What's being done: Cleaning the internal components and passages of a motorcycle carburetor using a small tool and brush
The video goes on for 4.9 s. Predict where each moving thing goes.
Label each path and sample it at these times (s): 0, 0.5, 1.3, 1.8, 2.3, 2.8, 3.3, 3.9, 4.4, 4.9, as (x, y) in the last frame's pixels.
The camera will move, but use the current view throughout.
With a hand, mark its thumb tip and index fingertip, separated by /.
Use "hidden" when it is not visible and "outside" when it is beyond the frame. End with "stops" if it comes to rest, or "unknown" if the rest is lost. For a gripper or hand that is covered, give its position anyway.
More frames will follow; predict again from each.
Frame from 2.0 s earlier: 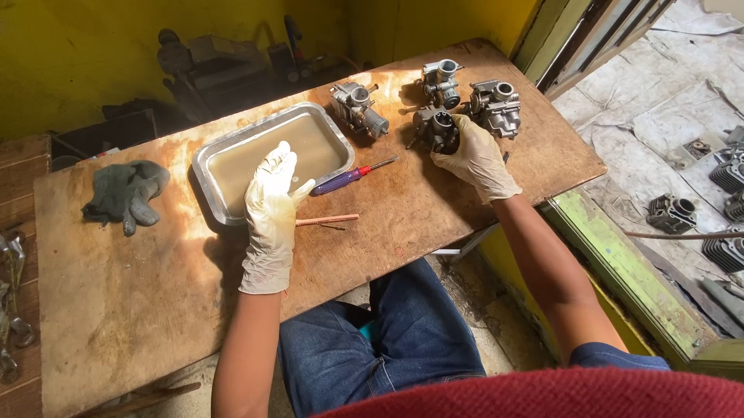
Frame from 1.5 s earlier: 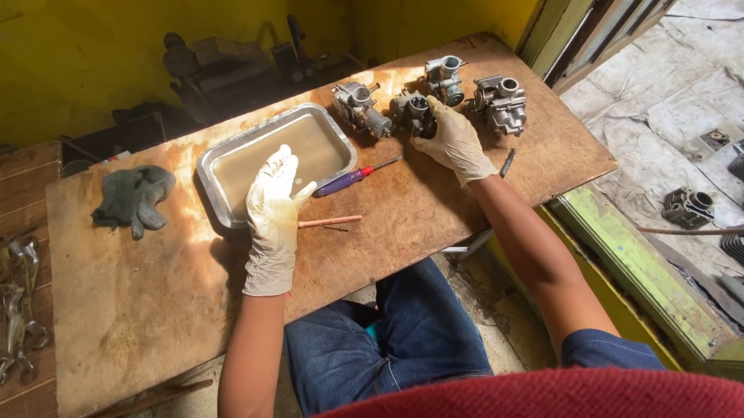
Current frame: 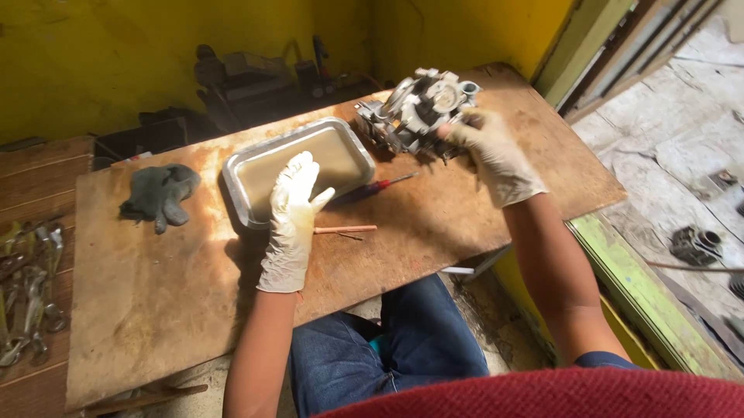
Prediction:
large silver carburetor: (421, 110) (300, 145) (260, 166) (260, 164) (291, 170) (288, 183) (290, 190) (297, 194) (297, 201) (288, 189)
brown-handled screwdriver: hidden hidden hidden (343, 112) (321, 116) (298, 120) (272, 125) hidden hidden hidden
left hand: (297, 181)/(296, 156) (263, 151)/(275, 133) (231, 149)/(249, 141) (239, 152)/(243, 157) (255, 150)/(275, 155) (239, 166)/(259, 156) (252, 157)/(276, 153) (263, 157)/(287, 163) (267, 169)/(270, 164) (268, 149)/(280, 158)
right hand: (432, 129)/(445, 131) (305, 143)/(321, 153) (292, 174)/(302, 184) (318, 81)/(313, 91) (331, 71)/(321, 97) (298, 94)/(288, 120) (257, 103)/(247, 121) (272, 127)/(269, 146) (262, 151)/(259, 165) (288, 123)/(284, 146)

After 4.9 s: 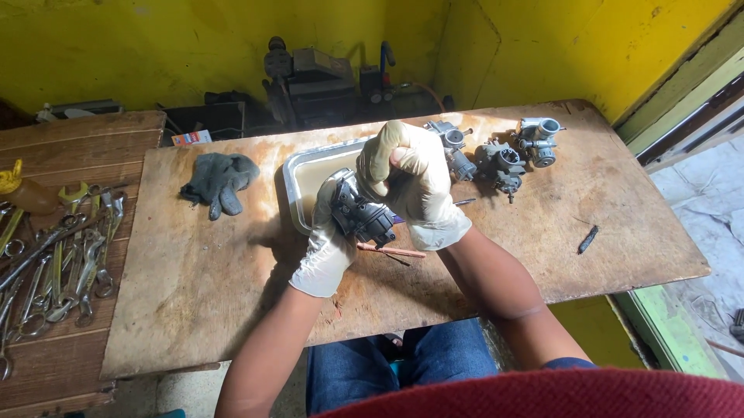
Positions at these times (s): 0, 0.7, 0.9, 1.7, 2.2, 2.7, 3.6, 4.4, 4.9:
large silver carburetor: (360, 211) (362, 213) (362, 215) (366, 230) (369, 218) (384, 244) (363, 263) (366, 277) (361, 273)
brown-handled screwdriver: hidden hidden hidden hidden (446, 196) (430, 298) (441, 293) (428, 273) (380, 233)
left hand: (349, 168)/(358, 178) (345, 164)/(357, 172) (340, 174)/(350, 177) (346, 187)/(364, 187) (360, 196)/(374, 182) (373, 213)/(375, 206) (368, 273)/(345, 235) (333, 273)/(335, 241) (329, 275)/(312, 236)
right hand: (387, 154)/(375, 174) (375, 155)/(364, 174) (359, 158)/(350, 166) (349, 180)/(352, 200) (400, 217)/(402, 206) (432, 294)/(423, 290) (436, 309)/(444, 317) (380, 297)/(406, 280) (376, 279)/(396, 250)

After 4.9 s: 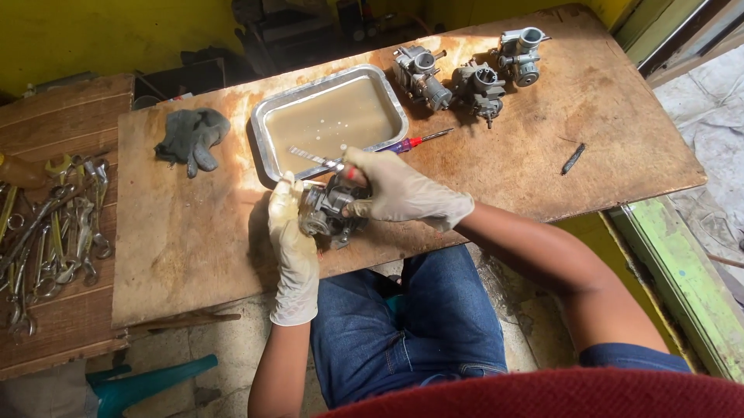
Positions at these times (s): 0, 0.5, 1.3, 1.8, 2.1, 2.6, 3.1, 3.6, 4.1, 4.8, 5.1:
large silver carburetor: (329, 211) (308, 218) (320, 211) (318, 213) (317, 214) (317, 215) (322, 210) stops
brown-handled screwdriver: (343, 170) (317, 206) (408, 228) (400, 227) (395, 230) (387, 228) (388, 229) (376, 218) (383, 221) (381, 213) (382, 208)
left hand: (295, 215)/(279, 180) (284, 201)/(299, 206) (337, 224)/(314, 208) (348, 221)/(305, 198) (348, 223)/(302, 198) (312, 229)/(295, 184) (350, 214)/(322, 179) (349, 212)/(329, 185) (348, 208)/(326, 185) (351, 199)/(330, 184) (349, 195)/(328, 185)
right hand: (345, 216)/(361, 184) (322, 214)/(328, 201) (406, 245)/(406, 231) (397, 237)/(397, 231) (395, 242)/(395, 233) (390, 229)/(396, 247) (392, 235)/(385, 227) (388, 240)/(376, 211) (389, 242)/(381, 211) (388, 226)/(393, 213) (396, 221)/(399, 212)

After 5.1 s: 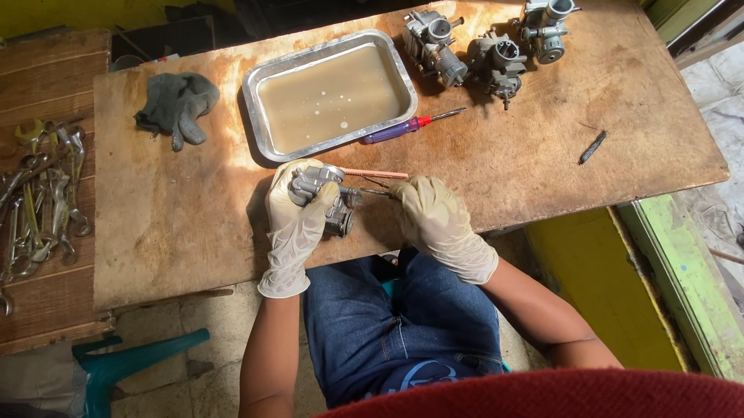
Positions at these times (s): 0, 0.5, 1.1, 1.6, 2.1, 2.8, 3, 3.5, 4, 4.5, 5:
brown-handled screwdriver: (386, 194) (389, 204) (388, 206) (379, 203) (376, 196) (368, 192) (367, 192) (384, 191) (404, 190) (406, 194) (398, 197)
left hand: (354, 182)/(331, 169) (351, 182)/(330, 173) (352, 186)/(328, 172) (338, 178)/(334, 180) (350, 177)/(327, 167) (350, 175)/(321, 167) stops
right hand: (401, 209)/(405, 200) (393, 213)/(396, 204) (392, 215)/(387, 215) (388, 210)/(396, 224) (377, 196)/(391, 202) (379, 200)/(380, 192) (374, 196)/(377, 191) (374, 190)/(368, 169) (414, 213)/(423, 164) (414, 210)/(416, 175) (403, 207)/(404, 190)

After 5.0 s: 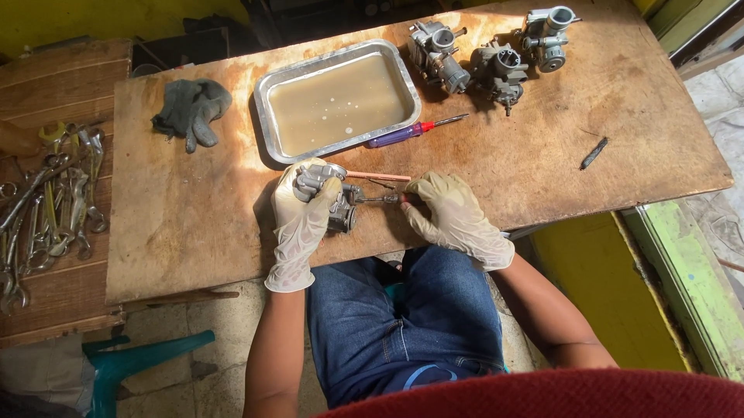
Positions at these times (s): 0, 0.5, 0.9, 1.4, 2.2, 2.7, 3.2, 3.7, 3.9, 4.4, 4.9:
brown-handled screwdriver: (400, 199) (427, 173) (437, 182) stops
right hand: (406, 208)/(407, 192) (431, 181)/(440, 164) (363, 198)/(364, 190) (365, 209)/(365, 186) (373, 223)/(363, 181) (359, 200)/(362, 185) stops

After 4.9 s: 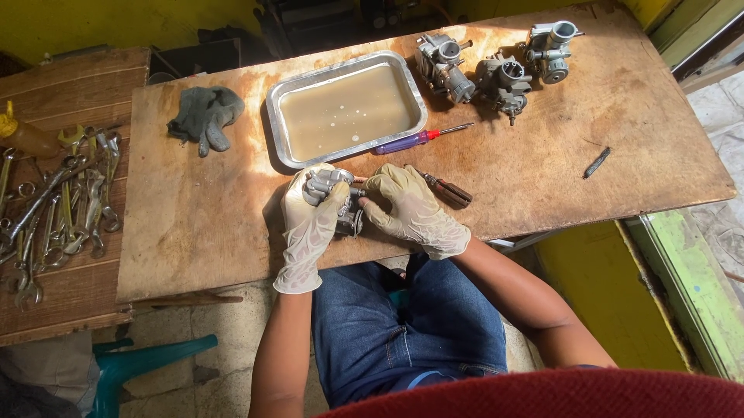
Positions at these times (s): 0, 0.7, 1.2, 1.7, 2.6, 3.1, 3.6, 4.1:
right hand: (365, 201)/(366, 189) (371, 211)/(368, 191) (368, 198)/(370, 192) (364, 201)/(367, 189) (369, 202)/(372, 194) (375, 194)/(376, 193) (388, 221)/(386, 202) (374, 203)/(373, 195)

